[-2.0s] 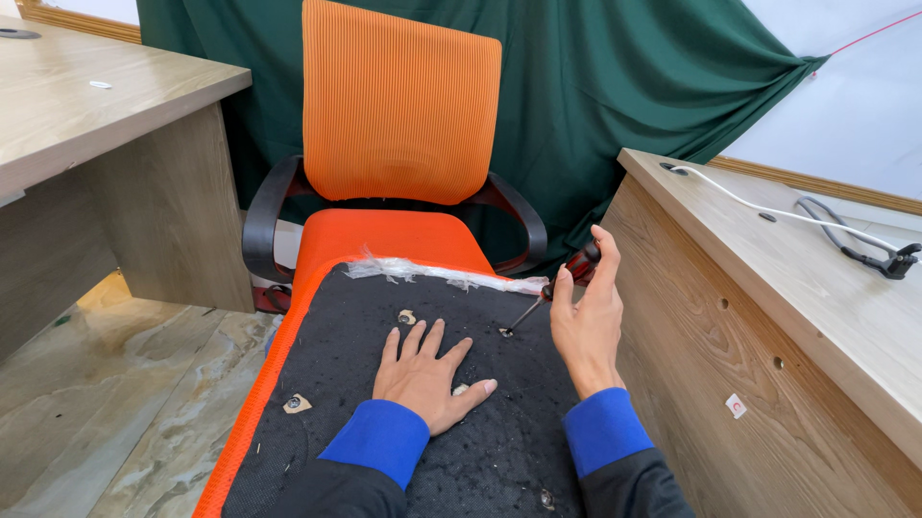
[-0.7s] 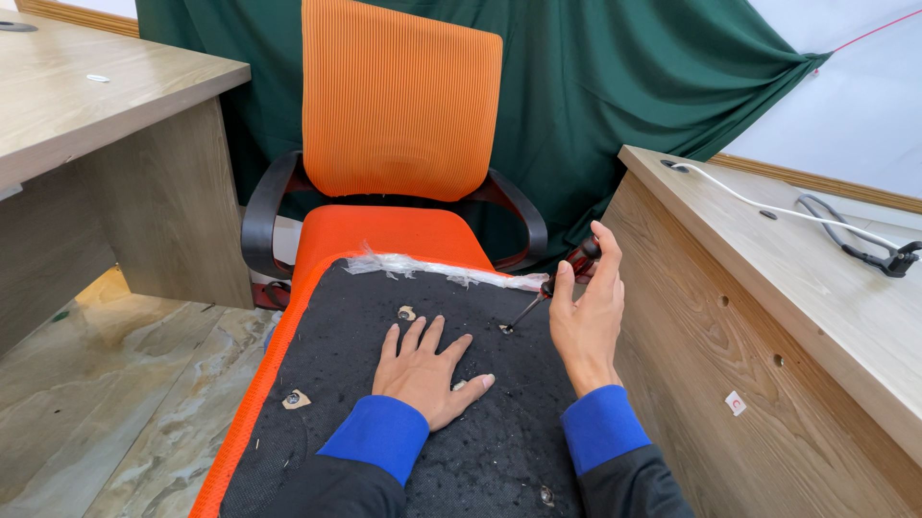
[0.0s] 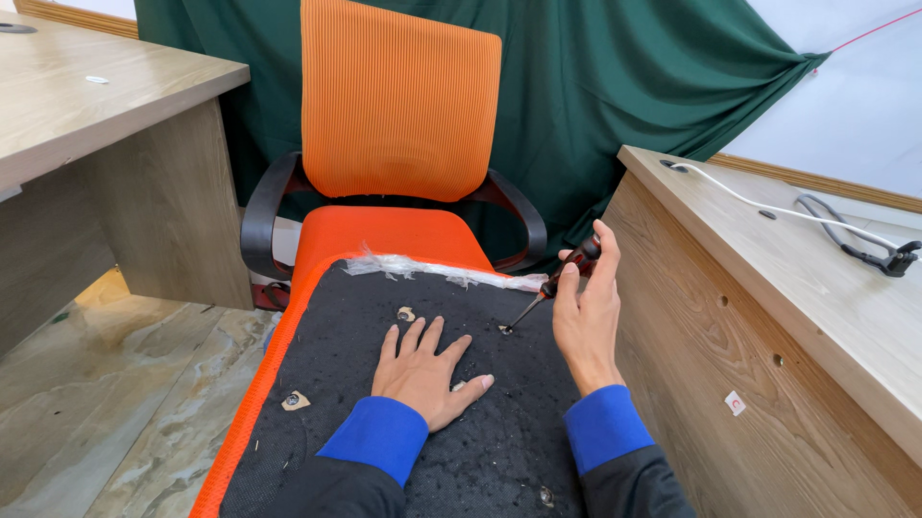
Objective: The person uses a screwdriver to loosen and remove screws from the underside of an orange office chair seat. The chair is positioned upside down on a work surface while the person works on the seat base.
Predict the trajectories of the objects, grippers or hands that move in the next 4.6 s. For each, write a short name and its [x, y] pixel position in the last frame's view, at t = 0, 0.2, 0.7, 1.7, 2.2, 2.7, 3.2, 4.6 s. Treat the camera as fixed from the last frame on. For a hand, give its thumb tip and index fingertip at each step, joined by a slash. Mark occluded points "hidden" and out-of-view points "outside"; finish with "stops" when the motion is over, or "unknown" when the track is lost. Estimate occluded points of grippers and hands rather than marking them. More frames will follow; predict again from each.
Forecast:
right hand: [570, 263]/[597, 220] [559, 267]/[584, 225] [547, 266]/[579, 229] [568, 260]/[594, 229] [567, 260]/[588, 229] [562, 261]/[600, 236] [588, 259]/[598, 245] [568, 266]/[608, 244]

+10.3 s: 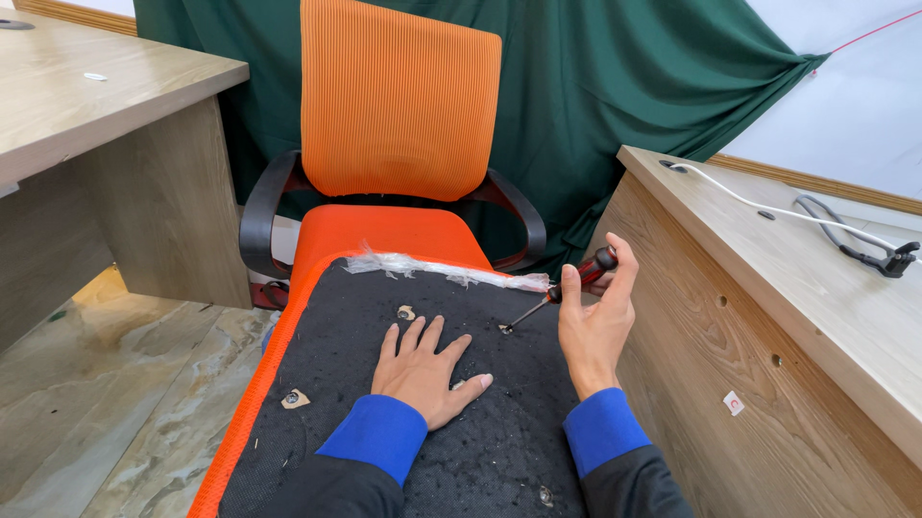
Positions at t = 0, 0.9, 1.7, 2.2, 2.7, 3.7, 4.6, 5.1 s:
right hand: [567, 268]/[613, 238] [569, 271]/[614, 236] [567, 272]/[613, 239] [572, 273]/[622, 239] [586, 278]/[636, 251] [566, 267]/[608, 231] [554, 265]/[593, 234] [545, 267]/[583, 237]

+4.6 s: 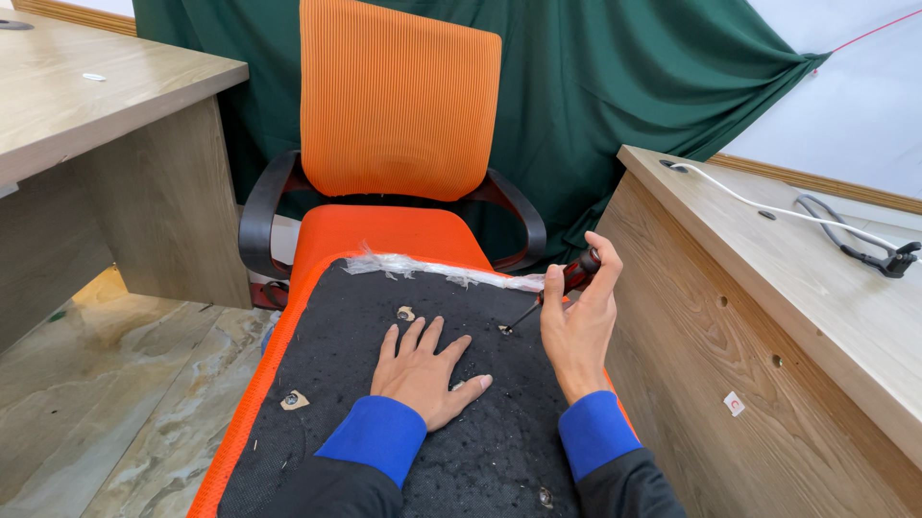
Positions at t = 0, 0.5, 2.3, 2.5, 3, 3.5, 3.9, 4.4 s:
right hand: [555, 266]/[594, 234] [545, 267]/[584, 237] [540, 274]/[561, 273] [548, 274]/[552, 270] [539, 277]/[556, 269] [538, 280]/[551, 271] [541, 279]/[562, 259] [526, 279]/[535, 278]

